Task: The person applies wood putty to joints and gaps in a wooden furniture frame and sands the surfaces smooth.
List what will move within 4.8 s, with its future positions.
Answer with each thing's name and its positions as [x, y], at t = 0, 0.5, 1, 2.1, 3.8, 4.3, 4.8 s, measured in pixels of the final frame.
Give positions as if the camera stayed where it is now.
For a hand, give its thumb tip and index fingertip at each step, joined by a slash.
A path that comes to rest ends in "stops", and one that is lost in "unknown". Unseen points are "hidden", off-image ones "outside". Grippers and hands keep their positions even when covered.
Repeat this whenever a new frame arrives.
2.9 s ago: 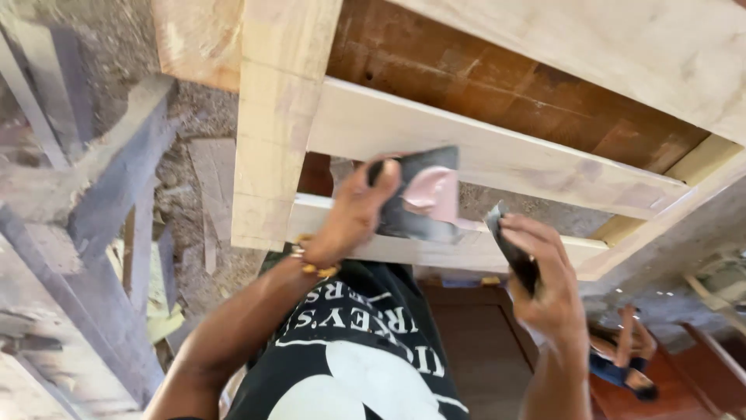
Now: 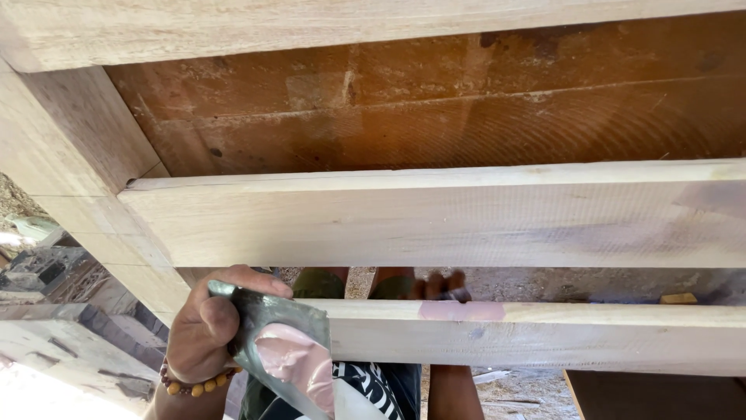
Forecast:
black scraper with a blob of pink putty: [283, 348] [289, 348] [384, 336] outside hidden hidden hidden
black plastic putty spreader: hidden hidden hidden outside [396, 302] [388, 303] [392, 307]
left hand: [209, 314]/[273, 291] [217, 320]/[282, 294] [333, 310]/[381, 281] outside unknown

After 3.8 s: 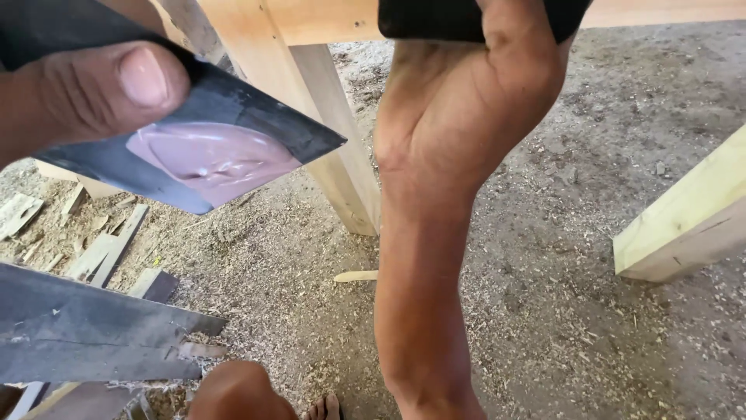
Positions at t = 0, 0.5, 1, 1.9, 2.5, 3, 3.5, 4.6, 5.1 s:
black scraper with a blob of pink putty: hidden hidden hidden [210, 226] [183, 164] hidden outside hidden hidden
black plastic putty spreader: [466, 16] [439, 46] [454, 25] [447, 70] outside hidden outside outside outside
right hand: outside/[480, 9] [422, 85]/[490, 1] [439, 41]/outside [408, 29]/[502, 38] [434, 188]/[416, 204] unknown

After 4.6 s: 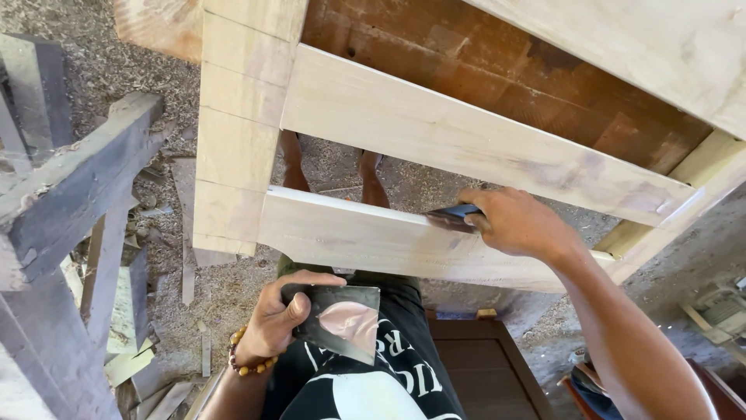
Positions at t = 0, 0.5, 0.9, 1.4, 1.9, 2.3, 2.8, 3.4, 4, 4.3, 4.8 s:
black scraper with a blob of pink putty: [339, 320] [342, 321] [339, 310] [373, 235] [404, 343] [378, 292] [361, 333] [342, 333] [356, 327] [343, 313] [359, 316]
black plastic putty spreader: [458, 213] [453, 224] [463, 236] [449, 274] [462, 371] [468, 309] [465, 303] [477, 283] [455, 308] [496, 306] [501, 314]
left hand: [301, 299]/[336, 283] [305, 300]/[340, 285] [303, 293]/[337, 280] [333, 216]/[357, 201] [404, 308]/[411, 299] [378, 277]/[381, 252] [358, 312]/[365, 287] [331, 319]/[341, 289] [341, 316]/[352, 288] [330, 296]/[340, 273] [343, 293]/[357, 282]
right hand: [470, 221]/[458, 198] [468, 235]/[457, 217] [503, 250]/[464, 244] [458, 293]/[454, 288] [436, 389]/[450, 383] [445, 341]/[439, 315] [446, 331]/[452, 291] [455, 304]/[467, 274] [443, 327]/[446, 298] [479, 326]/[489, 302] [480, 332]/[490, 308]

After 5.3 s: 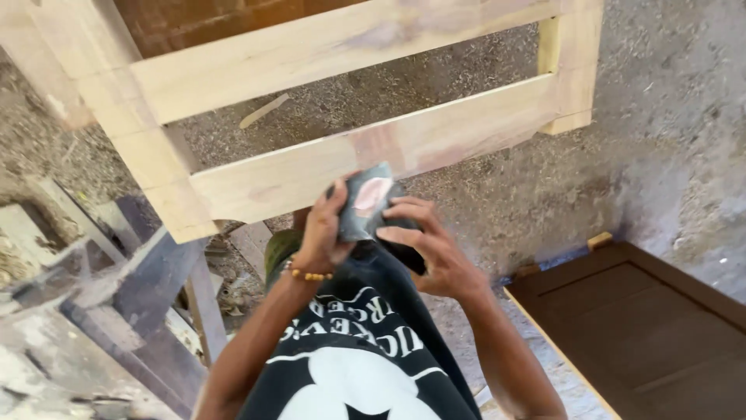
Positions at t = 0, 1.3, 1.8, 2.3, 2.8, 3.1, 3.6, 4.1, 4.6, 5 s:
black scraper with a blob of pink putty: [365, 202] [14, 288] outside outside outside hidden hidden hidden hidden hidden
black plastic putty spreader: [403, 239] [66, 304] [31, 205] outside hidden hidden hidden hidden hidden hidden
left hand: [335, 179]/[359, 172] outside/[12, 236] outside outside unknown
right hand: [395, 251]/[388, 229] [82, 307]/[26, 316] [87, 258]/outside outside unknown

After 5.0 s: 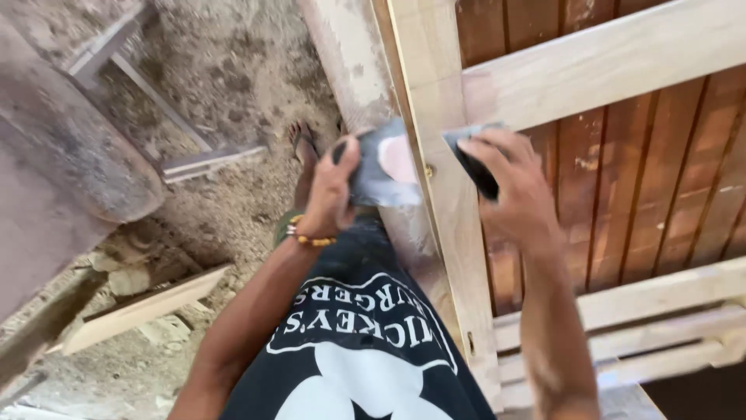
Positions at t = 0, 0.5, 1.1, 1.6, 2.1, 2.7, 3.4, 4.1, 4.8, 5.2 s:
black scraper with a blob of pink putty: [382, 165] [447, 225] [413, 86] [457, 134] [457, 118] [422, 64] [347, 45] [317, 42] [305, 100] outside
black plastic putty spreader: [476, 157] [500, 277] [433, 214] [431, 211] [389, 245] [521, 210] [466, 198] [417, 220] [238, 176] [305, 163]
pale slatted wooden furniture frame: [457, 228] [457, 228] [457, 228] [457, 228] [457, 228] [475, 274] [432, 263] [402, 271] [371, 227] [371, 227]
left hand: [352, 140]/[369, 137] [466, 184]/[469, 189] [455, 40]/[441, 57] [489, 101]/[472, 117] [513, 109]/[483, 125] [454, 80]/[464, 57] [373, 47]/[375, 41] [343, 39]/[358, 38] [356, 110]/[349, 107] outside
right hand: [480, 182]/[463, 151] [481, 283]/[497, 263] [409, 206]/[446, 192] [392, 224]/[434, 201] [396, 244]/[411, 241] [510, 223]/[486, 209] [449, 204]/[436, 194] [402, 227]/[402, 220] [209, 174]/[241, 181] [306, 153]/[309, 177]

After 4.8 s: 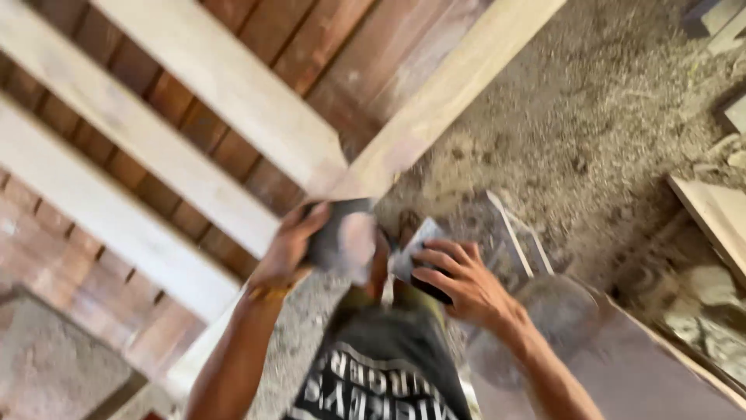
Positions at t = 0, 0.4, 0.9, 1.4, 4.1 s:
black scraper with a blob of pink putty: [343, 238] [296, 265] [282, 302] [311, 301] [237, 305]
black plastic putty spreader: [424, 261] [418, 198] [400, 176] [399, 180] [416, 170]
left hand: [326, 206]/[337, 202] [271, 242]/[282, 236] [260, 276]/[276, 272] [290, 273]/[307, 273] [165, 302]/[190, 290]
right hand: [437, 278]/[418, 263] [410, 199]/[427, 191] [384, 177]/[398, 179] [390, 180]/[402, 179] [396, 176]/[402, 184]

